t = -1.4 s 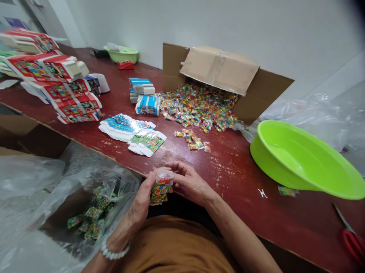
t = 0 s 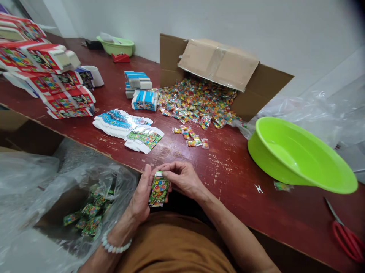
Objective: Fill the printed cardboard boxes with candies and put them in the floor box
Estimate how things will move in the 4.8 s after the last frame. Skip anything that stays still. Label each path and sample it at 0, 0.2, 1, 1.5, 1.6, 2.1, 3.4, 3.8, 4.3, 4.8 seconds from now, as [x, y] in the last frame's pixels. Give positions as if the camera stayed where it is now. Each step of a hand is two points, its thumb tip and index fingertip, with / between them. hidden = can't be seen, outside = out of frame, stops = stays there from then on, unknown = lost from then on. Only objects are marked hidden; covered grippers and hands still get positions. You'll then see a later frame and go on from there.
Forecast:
green printed candy box: hidden hidden [145, 138] [156, 148] [156, 152] [162, 174] [162, 179] [165, 184] [166, 167] [168, 182]
left hand: [154, 162]/[170, 165] [156, 164]/[169, 167] [98, 179]/[91, 172] [142, 157]/[140, 147] [149, 155]/[149, 148] [162, 161]/[171, 171] [170, 183]/[175, 176] [178, 196]/[180, 191] [176, 170]/[170, 165] [170, 170]/[165, 165]
right hand: [159, 174]/[160, 177] [159, 179]/[158, 181] [153, 140]/[162, 134] [171, 140]/[173, 139] [171, 142]/[174, 141] [163, 162]/[166, 156] [174, 165]/[174, 161] [170, 179]/[172, 176] [170, 160]/[173, 166] [171, 163]/[173, 165]

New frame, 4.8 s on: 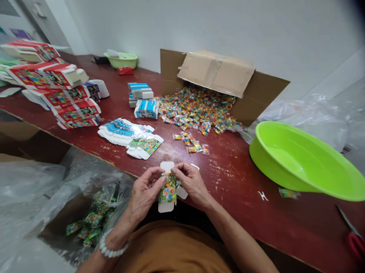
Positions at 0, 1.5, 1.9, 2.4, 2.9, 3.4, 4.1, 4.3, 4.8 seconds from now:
green printed candy box: [168, 189] [164, 195] [136, 230] [155, 197] [159, 195] [158, 194] [152, 198] [149, 196] hidden
green printed candy box: [182, 187] [182, 187] [182, 187] [182, 187] [182, 187] [182, 187] [182, 187] [182, 187] [186, 179]
wrapped candy packet: [205, 149] [205, 149] [206, 148] [165, 173] hidden hidden hidden hidden hidden
left hand: [170, 177]/[165, 172] [171, 183]/[170, 178] [137, 234]/[140, 226] [163, 196]/[162, 184] [167, 190]/[166, 175] [163, 174]/[163, 167] [158, 174]/[161, 171] [154, 176]/[154, 169] [124, 187]/[120, 181]
right hand: [170, 170]/[173, 172] [183, 161]/[179, 160] [204, 149]/[208, 146] [165, 169]/[171, 167] [163, 174]/[164, 178] [162, 179]/[164, 181] [155, 186]/[156, 188] [156, 185]/[157, 181] [189, 165]/[191, 159]

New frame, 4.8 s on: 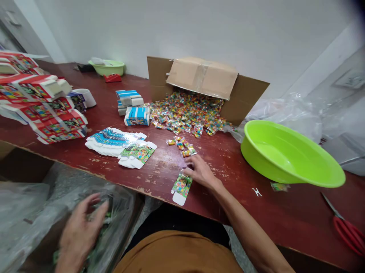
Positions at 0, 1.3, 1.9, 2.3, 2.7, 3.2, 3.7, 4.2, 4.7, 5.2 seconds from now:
green printed candy box: [182, 186] [150, 233] [150, 214] [158, 198] [157, 211] [149, 218] [140, 226] [139, 224] [137, 231] [142, 229]
left hand: [119, 201]/[114, 196] [166, 243]/[167, 237] [171, 211]/[165, 211] unknown
right hand: [185, 170]/[187, 163] [167, 222]/[157, 199] [162, 200]/[159, 176] [163, 184]/[165, 187] [161, 187]/[162, 189] [156, 191]/[163, 197] [147, 195]/[154, 194] [147, 195]/[153, 191] [149, 204]/[150, 199] [191, 160]/[192, 154]

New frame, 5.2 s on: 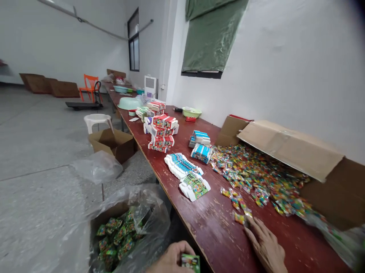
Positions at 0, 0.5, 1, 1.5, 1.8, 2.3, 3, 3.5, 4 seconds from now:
green printed candy box: [190, 263] [183, 245] [202, 235] [209, 245] [204, 245] [203, 252] [197, 247] hidden hidden
wrapped candy packet: [249, 219] [240, 215] [229, 226] [217, 232] hidden hidden hidden hidden hidden
left hand: outside/[193, 259] [192, 249]/[191, 241] [209, 245]/[210, 224] [216, 260]/[218, 236] [213, 227]/[216, 230] [207, 218]/[216, 224] [207, 223]/[209, 218] unknown
right hand: [247, 225]/[247, 217] [241, 220]/[243, 218] [238, 225]/[233, 222] [221, 227]/[216, 226] [223, 226]/[222, 221] [214, 237]/[210, 239] [203, 239]/[201, 235] [200, 186]/[207, 183] [213, 184]/[213, 184]

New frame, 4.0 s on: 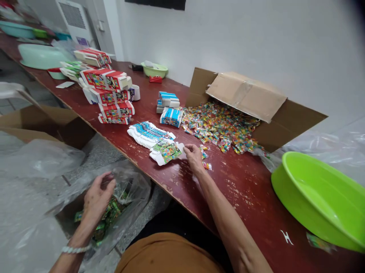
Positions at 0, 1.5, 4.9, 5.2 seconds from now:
green printed candy box: [170, 152] [192, 197] [161, 209] [175, 197]
right hand: [184, 147]/[184, 148] [202, 192]/[201, 187] unknown

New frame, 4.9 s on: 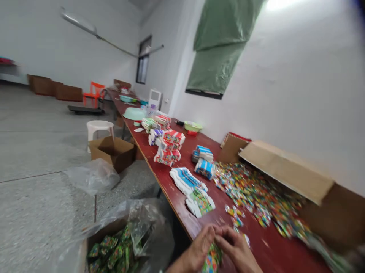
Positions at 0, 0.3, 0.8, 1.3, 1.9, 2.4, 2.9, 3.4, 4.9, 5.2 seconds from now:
green printed candy box: [212, 259] [221, 253] [231, 268] outside [218, 266] [228, 271] [226, 267] [207, 256] hidden hidden
wrapped candy packet: [244, 232] [244, 232] [244, 232] [250, 231] [232, 251] hidden hidden hidden hidden hidden
left hand: [214, 227]/[225, 230] [225, 220]/[225, 217] [240, 244]/[228, 236] outside outside/[224, 257] [233, 249]/[233, 260] [223, 230]/[233, 243] [213, 234]/[210, 229] outside outside

